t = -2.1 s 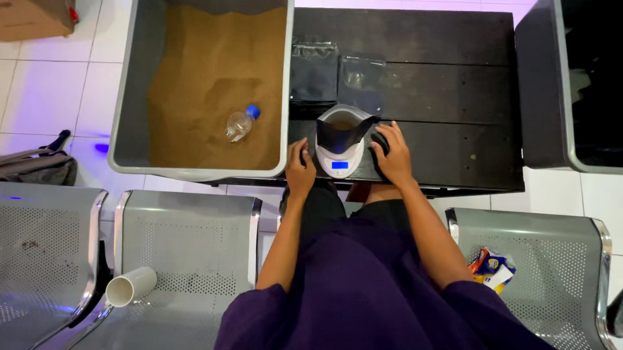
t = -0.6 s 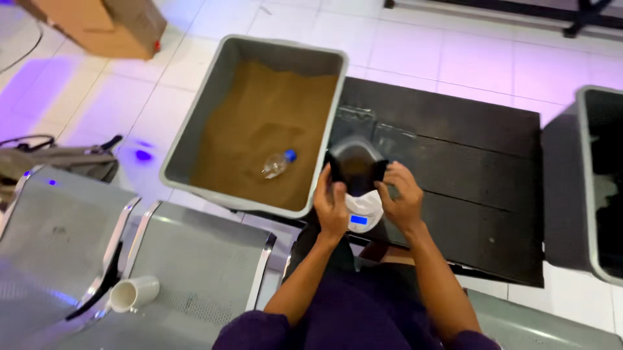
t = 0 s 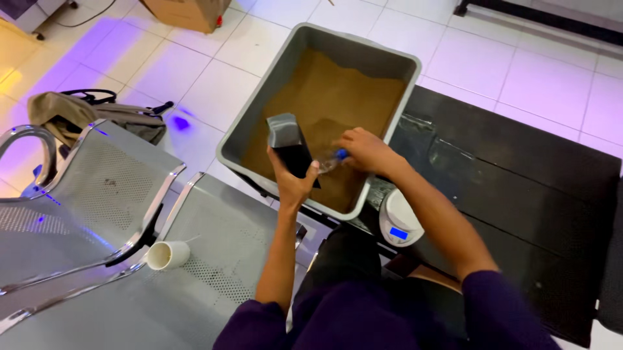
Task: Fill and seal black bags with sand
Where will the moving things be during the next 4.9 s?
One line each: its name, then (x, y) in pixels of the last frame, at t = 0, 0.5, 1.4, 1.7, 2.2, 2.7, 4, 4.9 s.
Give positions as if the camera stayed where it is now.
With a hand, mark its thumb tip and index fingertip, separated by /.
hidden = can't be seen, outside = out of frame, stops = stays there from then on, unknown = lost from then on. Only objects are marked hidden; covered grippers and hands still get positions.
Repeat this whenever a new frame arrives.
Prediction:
black stand-up pouch: (291, 148) (283, 144) (314, 138) (317, 138) (306, 134) (351, 139) (413, 199) (415, 201)
clear bottle scoop with blue cap: (331, 162) (334, 139) (354, 85) (325, 109) (340, 147) hidden (345, 156) (345, 156)
left hand: (317, 164)/(275, 136) (307, 159)/(270, 135) (323, 159)/(286, 125) (325, 165)/(289, 126) (322, 158)/(278, 122) (378, 164)/(325, 122) (371, 201)/(374, 181) (391, 204)/(391, 189)
right hand: (342, 164)/(337, 146) (341, 124)/(337, 120) (369, 88)/(366, 70) (335, 98)/(331, 101) (349, 145)/(339, 126) (365, 183)/(367, 154) (441, 225)/(447, 214) (431, 220)/(435, 211)

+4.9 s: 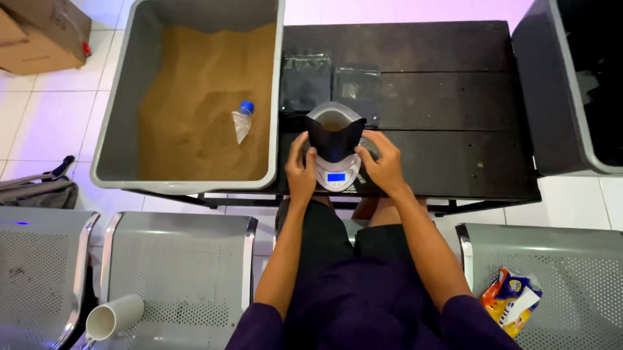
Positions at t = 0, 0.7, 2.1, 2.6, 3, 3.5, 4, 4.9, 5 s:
black stand-up pouch: (335, 134) (309, 115) (321, 123) (334, 126) (334, 126) (342, 127) (406, 137) (415, 141) (413, 144)
left hand: (312, 147)/(306, 132) (298, 134)/(297, 134) (300, 138)/(299, 134) (288, 141)/(292, 132) (291, 138)/(293, 130) (317, 134)/(316, 128) (378, 127)/(378, 125) (417, 133)/(414, 124) (416, 131)/(415, 126)
right hand: (356, 145)/(357, 134) (331, 146)/(350, 108) (348, 137)/(349, 135) (385, 139)/(383, 133) (382, 136)/(380, 130) (359, 130)/(360, 121) (431, 132)/(430, 134) (420, 133)/(426, 125) (421, 128)/(424, 125)

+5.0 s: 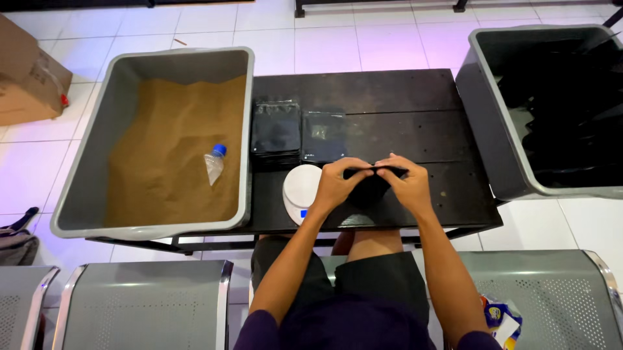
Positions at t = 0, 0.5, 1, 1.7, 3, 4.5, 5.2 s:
black stand-up pouch: (371, 183) (371, 184) (371, 182) (551, 87) hidden hidden hidden
black stand-up pouch: hidden hidden hidden hidden hidden (348, 120) (310, 131)
left hand: (372, 171)/(370, 167) (374, 173)/(374, 169) (366, 176)/(373, 166) (534, 89)/(549, 74) (418, 109)/(414, 91) (308, 139)/(311, 136) (327, 151)/(331, 149)
right hand: (376, 169)/(379, 166) (371, 171)/(376, 169) (383, 173)/(381, 165) (527, 118)/(576, 81) (413, 123)/(413, 98) (385, 111)/(398, 95) (333, 157)/(336, 138)

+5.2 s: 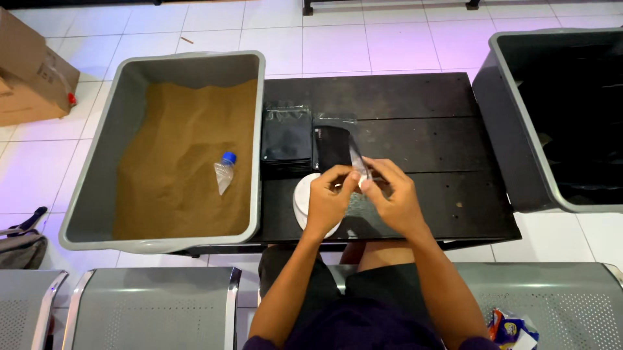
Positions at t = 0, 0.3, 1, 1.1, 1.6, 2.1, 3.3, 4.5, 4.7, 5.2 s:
clear bottle scoop with blue cap: (225, 172) (225, 172) (225, 172) (225, 172) (225, 172) (225, 172) (228, 172) (212, 118) (198, 95) (158, 102)
black stand-up pouch: (339, 153) (319, 174) (353, 157) (361, 150) (374, 170) (381, 187) (120, 172) (145, 162) (157, 163) (155, 161)
left hand: (356, 173)/(359, 171) (358, 179)/(353, 186) (384, 197)/(376, 198) (390, 198)/(383, 194) (334, 153)/(324, 148) (330, 162)/(329, 167) (164, 173)/(83, 158) (179, 172)/(101, 155) (190, 176)/(122, 151) (189, 172)/(118, 152)
right hand: (363, 181)/(365, 161) (363, 175)/(361, 174) (379, 180)/(384, 187) (392, 184)/(392, 190) (398, 196)/(394, 205) (398, 198)/(401, 167) (231, 157)/(220, 155) (221, 124)/(211, 111) (216, 96)/(201, 82) (172, 84)/(153, 90)

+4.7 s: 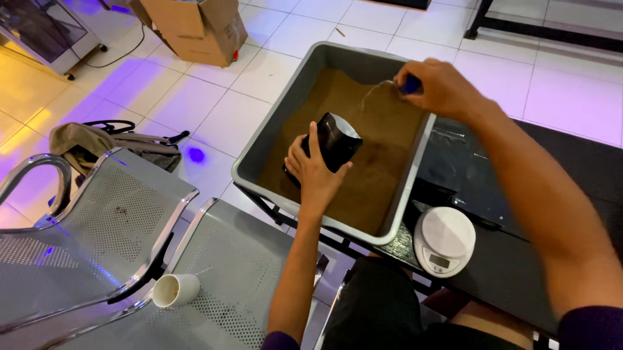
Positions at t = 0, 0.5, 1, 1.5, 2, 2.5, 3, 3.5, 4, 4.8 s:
clear bottle scoop with blue cap: (386, 95) (362, 93) (355, 175) (388, 87) (352, 93) (354, 173) (383, 89) (361, 90) (362, 191) (353, 109)
black stand-up pouch: (332, 144) (333, 142) (325, 136) (334, 137) (332, 139) (323, 135) (333, 137) (332, 140) (323, 136) (337, 143)
left hand: (350, 165)/(314, 124) (353, 162)/(310, 123) (350, 156)/(294, 120) (354, 159)/(303, 118) (354, 160)/(305, 121) (348, 152)/(291, 119) (354, 159)/(305, 120) (350, 158)/(307, 121) (348, 153)/(295, 120) (355, 160)/(316, 122)
right hand: (407, 102)/(400, 85) (387, 81)/(371, 83) (363, 183)/(354, 175) (407, 94)/(404, 74) (377, 84)/(365, 82) (357, 179)/(351, 164) (400, 98)/(398, 75) (394, 76)/(374, 79) (369, 201)/(364, 193) (379, 99)/(365, 93)

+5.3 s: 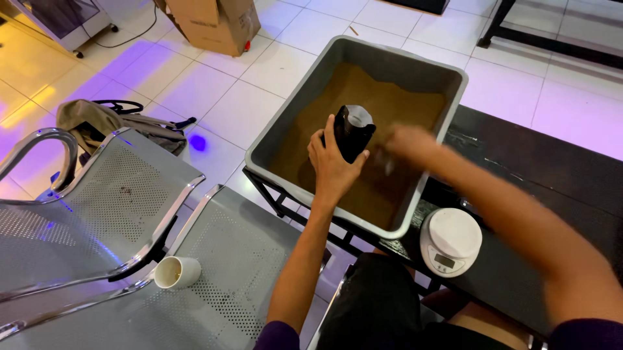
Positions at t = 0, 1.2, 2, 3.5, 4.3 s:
clear bottle scoop with blue cap: (386, 160) (366, 109) (375, 161) stops
black stand-up pouch: (353, 133) (355, 138) (345, 128) (586, 270) (583, 258)
left hand: (368, 155)/(331, 116) (367, 155)/(335, 118) (344, 139)/(316, 113) (548, 260)/(555, 255) (535, 246)/(545, 241)
right hand: (383, 147)/(383, 144) (400, 90)/(379, 99) (365, 145)/(372, 143) (587, 296)/(597, 292) (580, 278)/(585, 279)

